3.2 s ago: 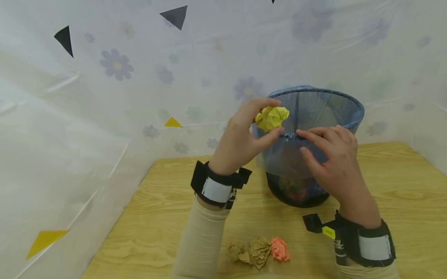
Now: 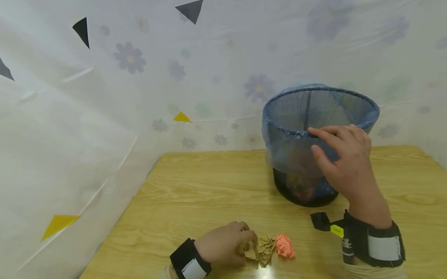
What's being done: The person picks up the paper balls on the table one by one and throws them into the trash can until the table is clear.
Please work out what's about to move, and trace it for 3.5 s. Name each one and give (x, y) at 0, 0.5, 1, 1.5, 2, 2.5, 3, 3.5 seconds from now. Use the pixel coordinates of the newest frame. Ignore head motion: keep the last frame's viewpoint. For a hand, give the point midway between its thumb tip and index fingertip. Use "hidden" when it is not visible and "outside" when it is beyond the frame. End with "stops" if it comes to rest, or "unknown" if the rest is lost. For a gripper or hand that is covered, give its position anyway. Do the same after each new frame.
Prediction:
small brown paper ball: (244, 247) (240, 233) (245, 216) (255, 199) (267, 175) (269, 164) (276, 152) (298, 111)
left hand: (253, 255) (248, 238) (254, 220) (269, 202) (280, 180) (284, 169) (292, 154) (315, 117)

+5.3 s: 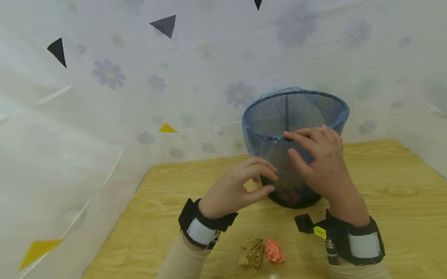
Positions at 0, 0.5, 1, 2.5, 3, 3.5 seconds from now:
large brown paper ball: (252, 252) (254, 247) (256, 252) (259, 198) (261, 183) (268, 152)

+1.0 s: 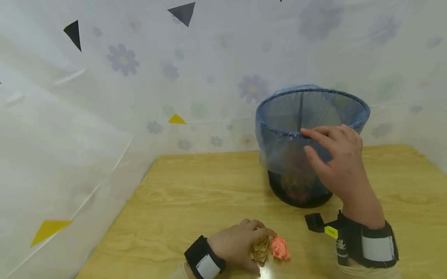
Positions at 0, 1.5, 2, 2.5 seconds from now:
large brown paper ball: (261, 249) (268, 195) (271, 181) (281, 149)
left hand: (271, 255) (279, 199) (284, 185) (294, 157)

